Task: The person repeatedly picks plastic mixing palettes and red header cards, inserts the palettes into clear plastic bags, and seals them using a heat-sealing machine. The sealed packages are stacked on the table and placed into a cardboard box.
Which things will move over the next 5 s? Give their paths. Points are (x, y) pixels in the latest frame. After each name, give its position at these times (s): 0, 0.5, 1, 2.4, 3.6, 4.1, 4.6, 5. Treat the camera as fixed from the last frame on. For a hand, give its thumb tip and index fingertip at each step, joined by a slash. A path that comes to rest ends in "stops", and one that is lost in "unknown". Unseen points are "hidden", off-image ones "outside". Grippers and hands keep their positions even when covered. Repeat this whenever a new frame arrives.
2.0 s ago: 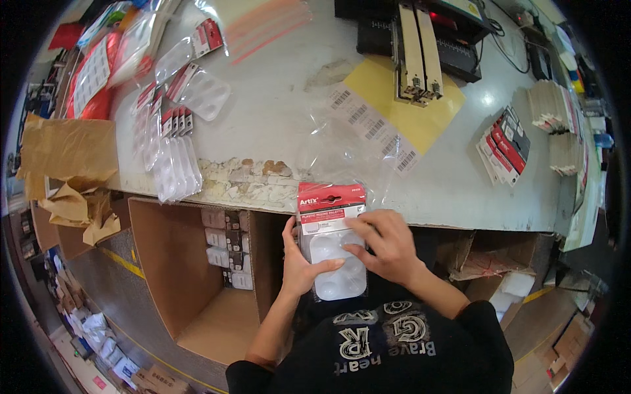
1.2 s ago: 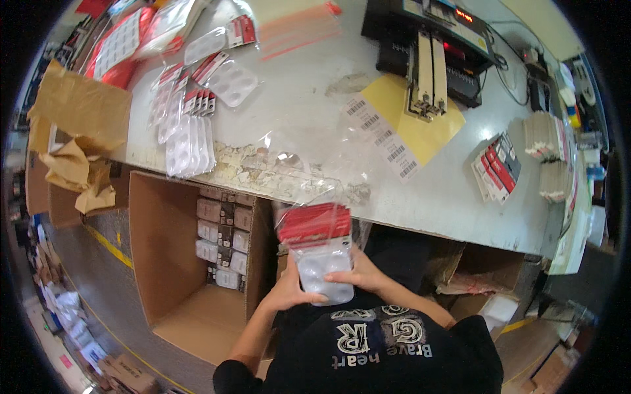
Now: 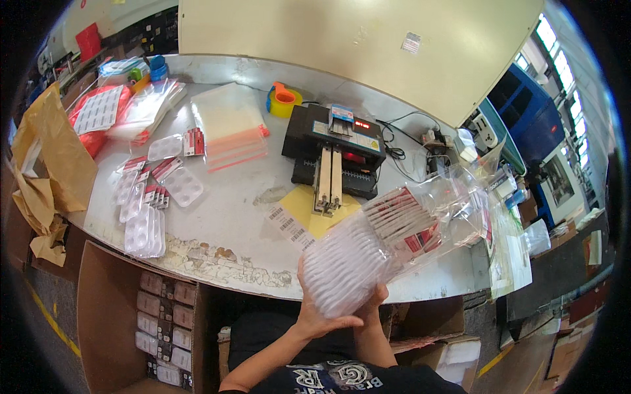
clear bag of packaged palettes: (370, 248) (366, 237) (366, 240) (307, 224) (249, 253) (240, 239) (232, 239) (236, 236)
left hand: (363, 327)/(323, 261) (333, 300)/(323, 255) (352, 300)/(341, 259) (270, 277)/(289, 266) (266, 292)/(215, 271) (228, 263)/(239, 259) (213, 261)/(224, 263) (217, 254)/(229, 252)
right hand: (384, 285)/(363, 243) (357, 288)/(358, 250) (386, 269)/(362, 240) (283, 274)/(294, 241) (222, 253)/(236, 211) (268, 303)/(281, 271) (267, 301)/(270, 288) (256, 318)/(257, 309)

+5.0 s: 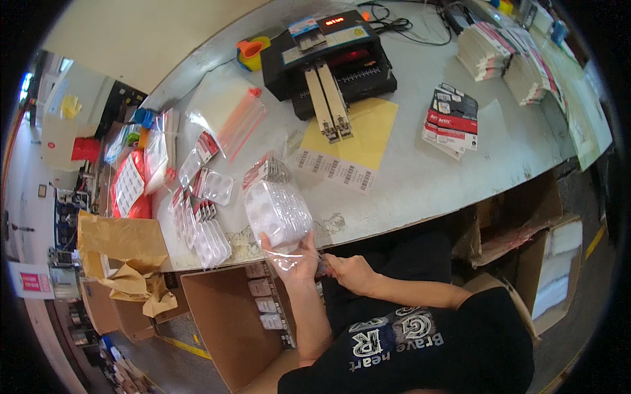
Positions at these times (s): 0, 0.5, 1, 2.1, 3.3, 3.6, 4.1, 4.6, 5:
clear bag of packaged palettes: (276, 204) (309, 200) (313, 198) (307, 201) (363, 281) (364, 275) (272, 214) (259, 215) (259, 215)
yellow barcode label sheet: (348, 144) (348, 144) (348, 144) (348, 144) (348, 144) (348, 144) (348, 144) (377, 181) (378, 174)
left hand: (261, 234)/(280, 221) (361, 275)/(363, 275) (334, 273)/(331, 276) (324, 278)/(328, 277) (322, 283)/(323, 285) (341, 295)/(331, 277) (288, 190)/(275, 194) (358, 255)/(366, 256) (348, 230)/(337, 229)
right hand: (330, 269)/(328, 261) (371, 233)/(369, 236) (348, 279)/(345, 272) (386, 235)/(372, 236) (383, 250)/(382, 252) (385, 258)/(376, 246) (303, 250)/(295, 246) (409, 227)/(399, 216) (366, 210)/(357, 196)

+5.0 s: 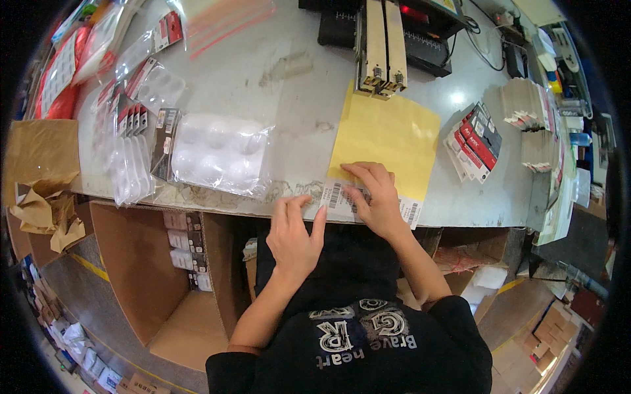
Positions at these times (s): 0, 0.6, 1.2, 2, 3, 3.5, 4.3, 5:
clear bag of packaged palettes: (212, 152) (212, 152) (212, 152) (212, 152) (212, 152) (168, 252) (206, 280) (170, 284)
yellow barcode label sheet: (385, 155) (375, 169) (383, 167) (369, 124) stops
white barcode sticker: (333, 195) (333, 195) (341, 226) (365, 156) (228, 147) hidden hidden hidden
left hand: (324, 206)/(309, 199) (339, 237)/(335, 223) (334, 224)/(337, 213) (328, 176)/(321, 180) (234, 206)/(214, 185) (222, 293)/(163, 276) (210, 279)/(210, 273) (168, 240)/(151, 240)
right hand: (350, 188)/(349, 168) (351, 223)/(345, 208) (346, 217)/(346, 207) (384, 148)/(394, 142) (241, 88)/(252, 70) (248, 307)/(228, 310) (265, 213)/(256, 198) (209, 230)/(200, 220)

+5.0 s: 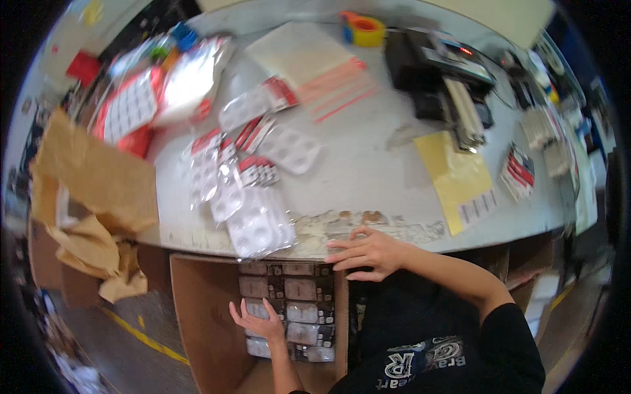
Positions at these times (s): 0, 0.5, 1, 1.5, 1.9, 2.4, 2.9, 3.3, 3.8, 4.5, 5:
stack of bagged white palettes: hidden hidden hidden hidden (435, 387) (491, 240) (487, 218) (496, 207) stops
bagged white six-well palette: hidden hidden hidden hidden hidden (485, 243) (479, 226) (477, 226) (480, 225) (491, 223) (498, 219)
red Artix header card: hidden hidden hidden hidden hidden hidden (516, 167) (512, 168) (519, 173) (501, 176) (504, 186)
left hand: (262, 303)/(243, 302) (464, 238)/(464, 221) (509, 271)/(513, 258) (499, 285)/(508, 275) (490, 292)/(500, 277) (490, 244)/(467, 217) (463, 221)/(432, 199) (466, 202)/(444, 187) (458, 201)/(449, 200) (485, 201)/(482, 199) (481, 206)/(480, 206)
right hand: (349, 277)/(339, 269) (489, 369)/(494, 372) (401, 365)/(424, 374) (410, 365)/(428, 373) (420, 368)/(437, 377) (494, 241)/(483, 218) (511, 182)/(521, 149) (508, 193)/(518, 154) (521, 189)/(528, 174) (499, 191)/(495, 179) (502, 193)/(498, 182)

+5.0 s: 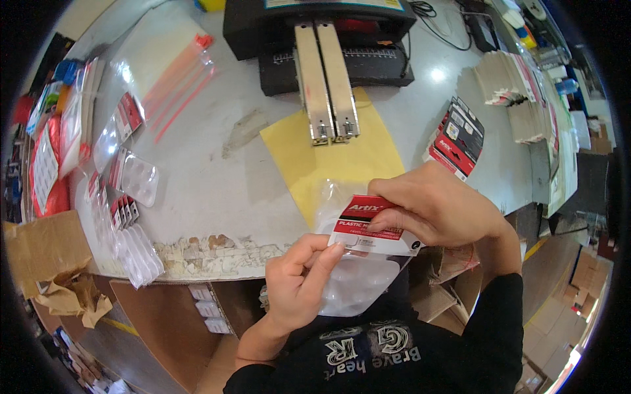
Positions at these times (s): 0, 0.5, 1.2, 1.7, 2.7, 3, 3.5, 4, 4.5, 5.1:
bagged white six-well palette: (355, 278) (340, 275) (331, 219) (263, 230) (223, 226) stops
bagged white six-well palette: hidden hidden hidden (353, 245) (350, 285) (356, 280) (361, 285) (345, 270) (350, 257) (295, 231)
red Artix header card: (375, 227) (335, 208) (311, 144) (244, 156) (206, 172) stops
red Artix header card: hidden hidden hidden (455, 141) (465, 160) (383, 216) (379, 228) (340, 200) (333, 176) (277, 152)
left hand: (335, 248)/(340, 242) (292, 242)/(299, 234) (283, 164)/(290, 182) (217, 182)/(232, 182) (312, 253)/(313, 253) (338, 250)/(346, 241) (336, 251)/(342, 247) (287, 236)/(297, 231) (290, 207)/(301, 217) (239, 180)/(245, 182)
right hand: (375, 230)/(377, 206) (390, 236)/(384, 245) (360, 159)/(355, 173) (473, 123)/(463, 128) (450, 173)/(456, 147) (374, 230)/(378, 202) (372, 242)/(374, 213) (382, 227)/(377, 232) (374, 193)/(372, 206) (411, 140)/(429, 112)

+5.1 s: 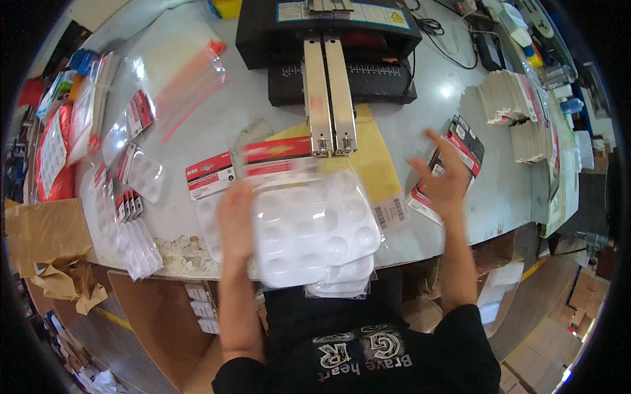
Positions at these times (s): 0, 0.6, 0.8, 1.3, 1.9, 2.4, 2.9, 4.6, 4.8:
bagged white six-well palette: (291, 236) (226, 231) stops
bagged white six-well palette: (345, 217) (335, 226) (314, 259) (351, 285) (345, 299) (324, 281) (326, 299) (194, 237) (194, 237)
bagged white six-well palette: hidden hidden hidden (331, 230) (331, 230) hidden hidden (333, 241) (345, 272)
red Artix header card: (280, 161) (219, 176) stops
red Artix header card: hidden (441, 180) (442, 184) (395, 238) (374, 246) (326, 211) (329, 226) (180, 184) (180, 184)
red Artix header card: hidden hidden hidden (445, 183) (445, 183) (445, 183) (445, 183) (440, 178) (447, 211)
left hand: (242, 185)/(248, 187) (287, 190)/(283, 193) (263, 234)/(261, 237) (338, 263)/(345, 250) (332, 268)/(336, 263) (280, 239)/(291, 234) (281, 251)/(291, 253) (294, 203)/(286, 204) (324, 249)/(326, 245)
right hand: (409, 157)/(429, 130) (413, 211)/(444, 160) (414, 210)/(439, 169) (379, 249)/(383, 211) (362, 262)/(368, 235) (375, 244)/(369, 246) (375, 254)/(371, 255) (419, 206)/(430, 178) (431, 226)/(438, 186)

